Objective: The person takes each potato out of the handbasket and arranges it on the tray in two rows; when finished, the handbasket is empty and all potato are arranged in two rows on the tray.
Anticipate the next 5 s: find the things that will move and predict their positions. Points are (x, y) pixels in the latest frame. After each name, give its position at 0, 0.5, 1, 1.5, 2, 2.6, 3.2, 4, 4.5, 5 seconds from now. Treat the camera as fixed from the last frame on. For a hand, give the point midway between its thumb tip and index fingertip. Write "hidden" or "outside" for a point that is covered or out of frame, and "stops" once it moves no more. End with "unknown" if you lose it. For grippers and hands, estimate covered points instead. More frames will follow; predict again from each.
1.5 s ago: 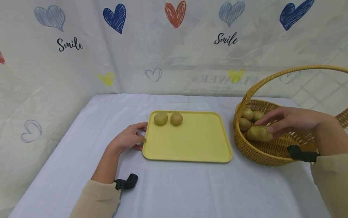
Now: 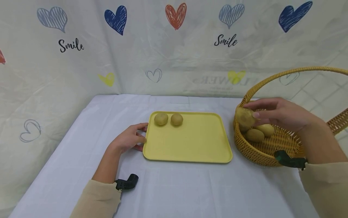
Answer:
blemished yellow-brown potato: (246, 117) (240, 118) (231, 118) (217, 112) (203, 108) (195, 112) (193, 120) stops
right hand: (255, 112) (249, 112) (242, 113) (224, 108) (209, 104) (201, 109) (199, 115) (199, 117) stops

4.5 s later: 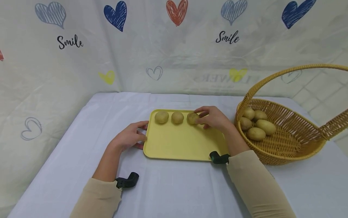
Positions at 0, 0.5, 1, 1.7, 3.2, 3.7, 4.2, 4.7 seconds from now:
right hand: (199, 117) (200, 116) (201, 114) (203, 105) (232, 112) (248, 118) (259, 116) (262, 123)

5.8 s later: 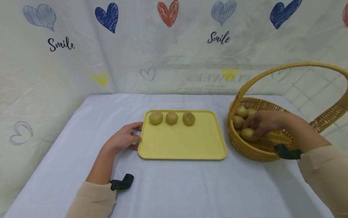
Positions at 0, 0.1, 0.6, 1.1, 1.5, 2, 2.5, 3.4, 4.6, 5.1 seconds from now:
small oval potato: (249, 134) (249, 134) (248, 131) (248, 127) (248, 122) (247, 122) (248, 121) (237, 121) (204, 120) (201, 120)
right hand: (253, 134) (253, 134) (252, 130) (253, 126) (254, 120) (254, 119) (254, 119) (244, 120) (209, 120) (205, 120)

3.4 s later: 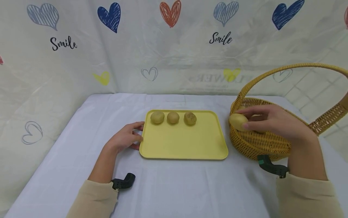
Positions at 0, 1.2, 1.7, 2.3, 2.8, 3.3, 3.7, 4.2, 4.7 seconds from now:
small oval potato: (239, 122) (206, 121) (203, 120) (204, 118) stops
right hand: (246, 120) (211, 121) (206, 120) (208, 117) (209, 119) (207, 118) (207, 118) stops

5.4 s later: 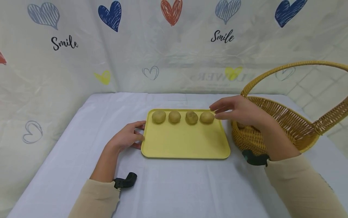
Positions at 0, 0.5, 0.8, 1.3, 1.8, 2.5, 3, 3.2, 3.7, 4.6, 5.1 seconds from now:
long smooth yellow potato: (261, 124) (261, 124) (261, 124) (261, 124) (261, 124) (261, 124) (260, 123) (260, 122) (259, 117) (256, 118) (254, 122)
right hand: (217, 113) (230, 112) (239, 113) (255, 112) (263, 110) (265, 119) (264, 121) (264, 120) (263, 115) (260, 115) (259, 118)

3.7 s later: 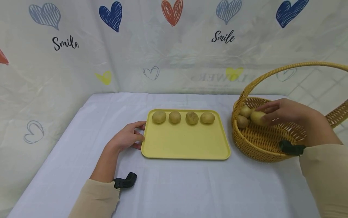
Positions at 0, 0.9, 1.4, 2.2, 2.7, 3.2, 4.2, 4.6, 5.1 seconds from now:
long smooth yellow potato: (260, 118) (256, 119) (254, 123) (241, 127) (224, 128) (204, 129) (170, 137) (159, 141) (159, 140)
right hand: (264, 116) (260, 116) (259, 119) (247, 125) (227, 126) (207, 129) (173, 137) (161, 141) (162, 139)

